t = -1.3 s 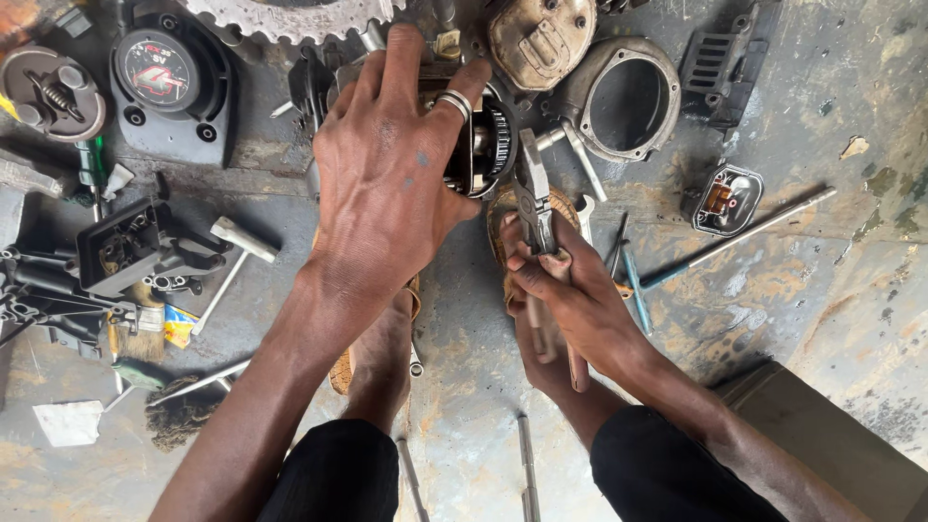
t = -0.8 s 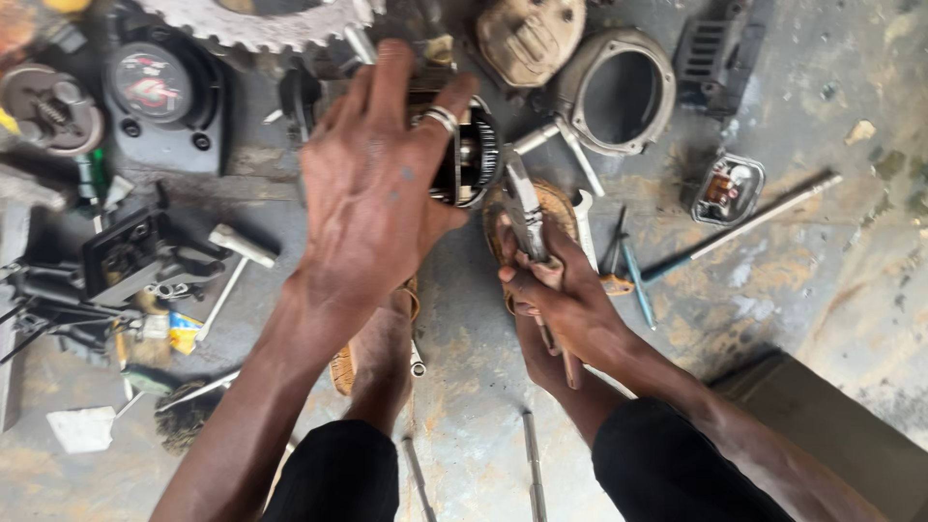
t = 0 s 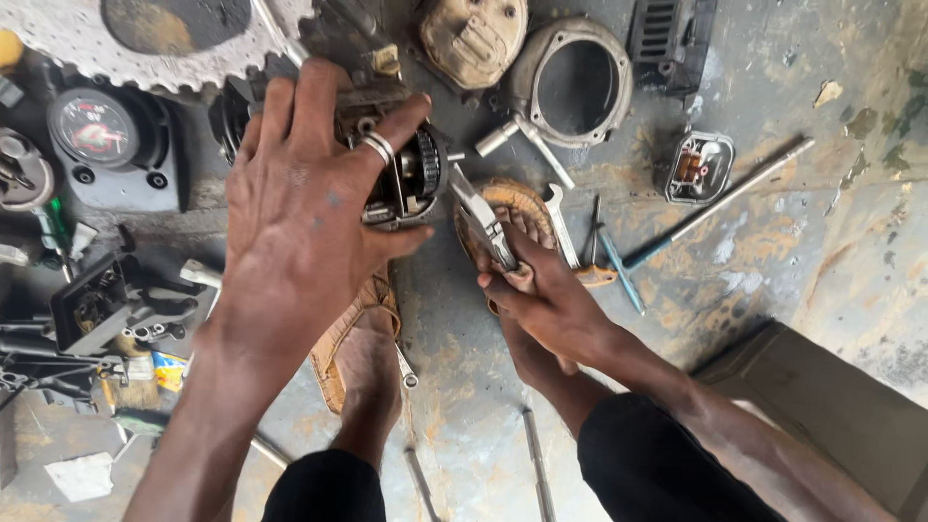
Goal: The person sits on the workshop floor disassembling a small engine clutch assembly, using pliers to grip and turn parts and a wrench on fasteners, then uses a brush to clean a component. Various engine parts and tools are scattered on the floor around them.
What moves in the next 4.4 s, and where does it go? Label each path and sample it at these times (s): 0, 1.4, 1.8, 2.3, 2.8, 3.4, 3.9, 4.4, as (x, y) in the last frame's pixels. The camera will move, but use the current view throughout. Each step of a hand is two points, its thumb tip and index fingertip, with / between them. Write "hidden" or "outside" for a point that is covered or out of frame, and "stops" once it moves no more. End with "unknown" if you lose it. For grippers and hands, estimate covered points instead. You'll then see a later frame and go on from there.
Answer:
pliers with pink handles: (500, 249) (496, 177) (508, 175) (522, 172) (529, 188) (537, 189) (520, 213) (532, 230)
left hand: (426, 240)/(417, 108) (426, 227)/(401, 146) (405, 224)/(401, 140) (414, 227)/(411, 134) (449, 204)/(443, 139) (444, 206)/(439, 136) (405, 181)/(387, 103) unknown
right hand: (483, 280)/(481, 238) (469, 192)/(462, 152) (506, 171)/(456, 152) (478, 162)/(452, 151) (549, 235)/(540, 164) (541, 234)/(535, 186) (523, 270)/(520, 229) (528, 257)/(525, 219)

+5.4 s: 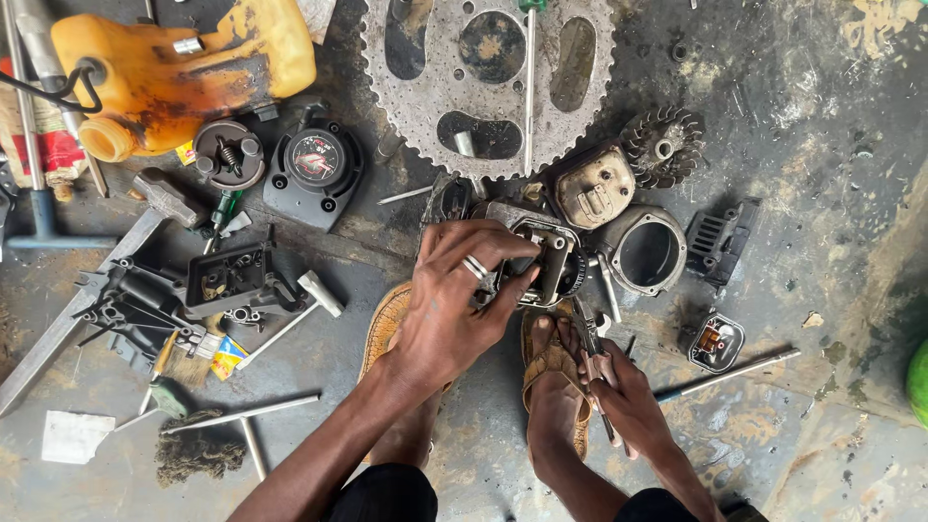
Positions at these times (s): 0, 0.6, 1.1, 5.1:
left hand: (529, 277)/(531, 251) (532, 282)/(527, 254) (573, 238)/(582, 226) unknown
right hand: (590, 379)/(585, 352) (586, 380)/(581, 349) (585, 398)/(570, 352) (555, 370)/(556, 341)

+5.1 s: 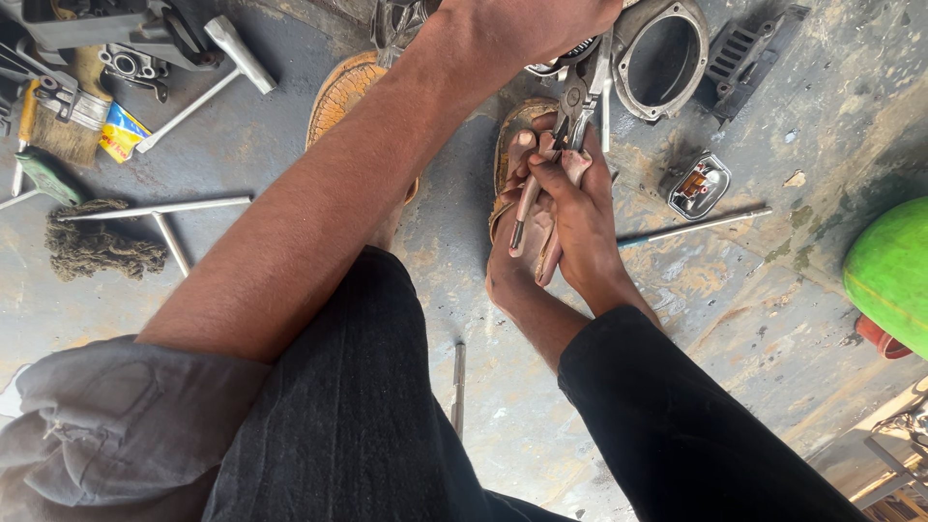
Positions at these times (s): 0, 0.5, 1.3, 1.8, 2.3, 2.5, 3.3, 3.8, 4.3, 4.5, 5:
pliers with pink handles: (566, 145) (559, 154) (558, 136) (558, 137) (549, 142) (542, 143) (498, 123) (486, 126) (505, 132) (500, 125) (504, 147)
right hand: (535, 159)/(541, 127) (520, 164)/(523, 132) (523, 121)/(520, 100) (528, 119)/(519, 105) (513, 131)/(514, 114) (505, 167)/(500, 154) (464, 126)/(463, 121) (446, 136)/(451, 132) (466, 142)/(477, 134) (468, 134)/(477, 123) (475, 167)/(482, 150)

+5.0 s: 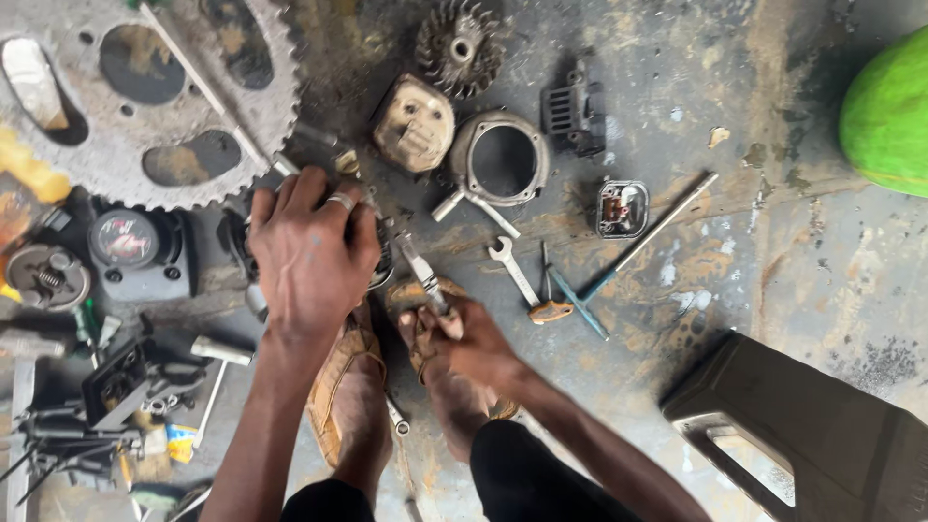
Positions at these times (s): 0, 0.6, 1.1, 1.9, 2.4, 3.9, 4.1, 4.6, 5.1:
small metal engine block: (304, 249) (302, 249) (299, 241) (315, 229) (292, 230) (313, 233) stops
pliers with pink handles: (438, 300) (451, 298) (518, 299) (477, 312) (482, 305) (534, 358) (527, 366) (497, 294) (468, 269)
short steel pin: hidden hidden (405, 245) hidden hidden hidden hidden hidden (376, 348)
left hand: (366, 211)/(356, 197) (368, 211)/(358, 200) (376, 215)/(366, 204) (409, 255)/(399, 252) (400, 249)/(385, 255) (423, 341)/(448, 324) (427, 354)/(428, 345) (370, 395)/(366, 375) (406, 365)/(397, 351)
right hand: (425, 329)/(423, 314) (430, 331)/(433, 318) (497, 306)/(493, 290) (468, 330)/(480, 321) (468, 322)/(485, 312) (519, 372)/(515, 334) (522, 386)/(513, 339) (503, 309)/(499, 283) (438, 359)/(430, 340)

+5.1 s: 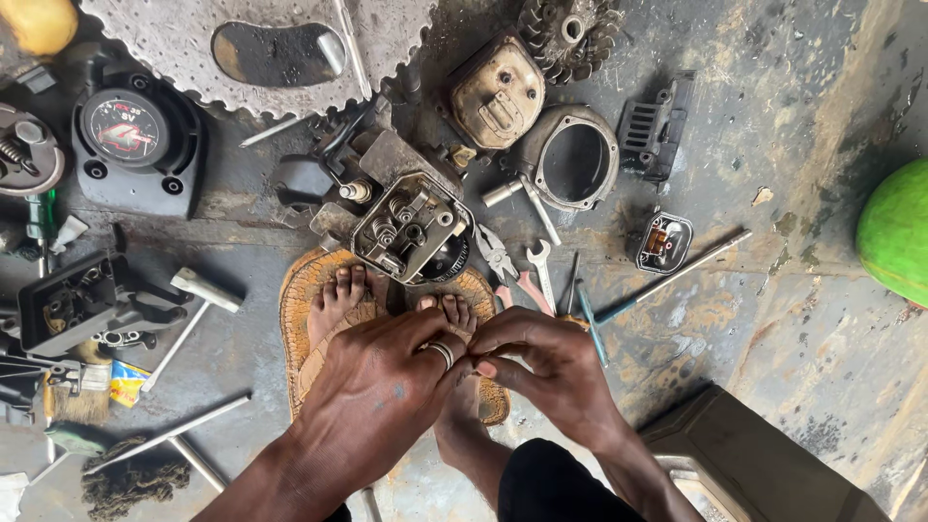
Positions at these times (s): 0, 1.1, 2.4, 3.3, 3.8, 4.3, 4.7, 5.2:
short steel pin: (473, 365) hidden hidden (531, 52) stops
left hand: (457, 375)/(450, 357) (451, 386)/(456, 363) (500, 113)/(511, 85) (383, 239)/(396, 181) (414, 359)/(449, 326) (401, 346)/(426, 285) (419, 303)/(443, 251) (438, 282)/(432, 247)
right hand: (486, 372)/(478, 348) outside outside (532, 45)/(535, 16) (476, 369)/(452, 299) (517, 299)/(520, 288) (504, 254)/(509, 224) (459, 269)/(480, 231)

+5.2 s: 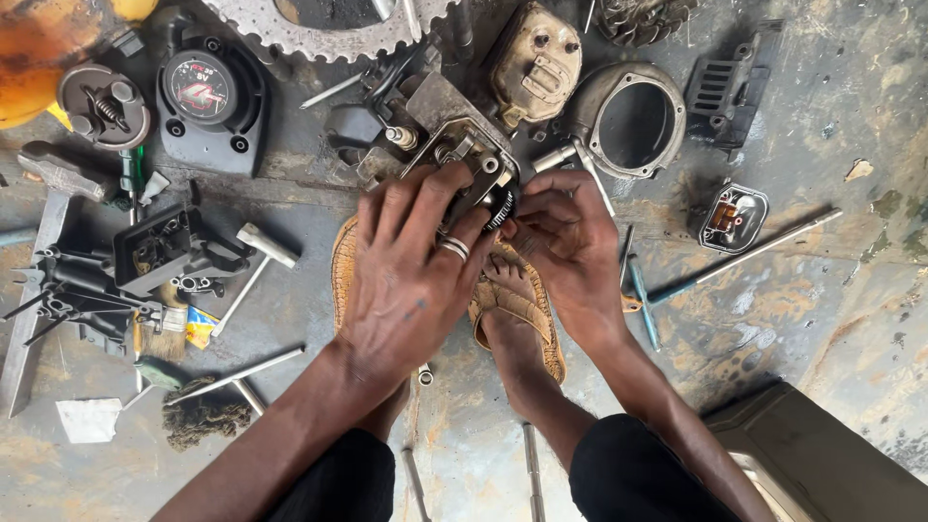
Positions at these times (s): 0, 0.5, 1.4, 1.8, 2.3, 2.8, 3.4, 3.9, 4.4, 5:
small metal engine block: (442, 145) (438, 144) (445, 148) (443, 154) (434, 152) (421, 167) (465, 193) (503, 154) (503, 127) (431, 142)
small black cam gear: (502, 207) (535, 247) (623, 249) (648, 205) stops
left hand: (486, 241)/(481, 204) (513, 280)/(521, 227) (486, 231)/(482, 146) (478, 233)/(477, 90) (467, 227)/(469, 111) (455, 237)/(449, 144) (472, 274)/(434, 151) (438, 232)/(409, 80) (427, 203)/(415, 100) (396, 251)/(379, 145)
right hand: (508, 233)/(531, 194) (534, 257)/(552, 223) (597, 227)/(595, 207) (542, 244)/(537, 221) (469, 228)/(494, 150) (479, 241)/(493, 169) (528, 272)/(562, 149) (534, 227)/(584, 109) (474, 224)/(461, 149) (446, 247)/(476, 111)

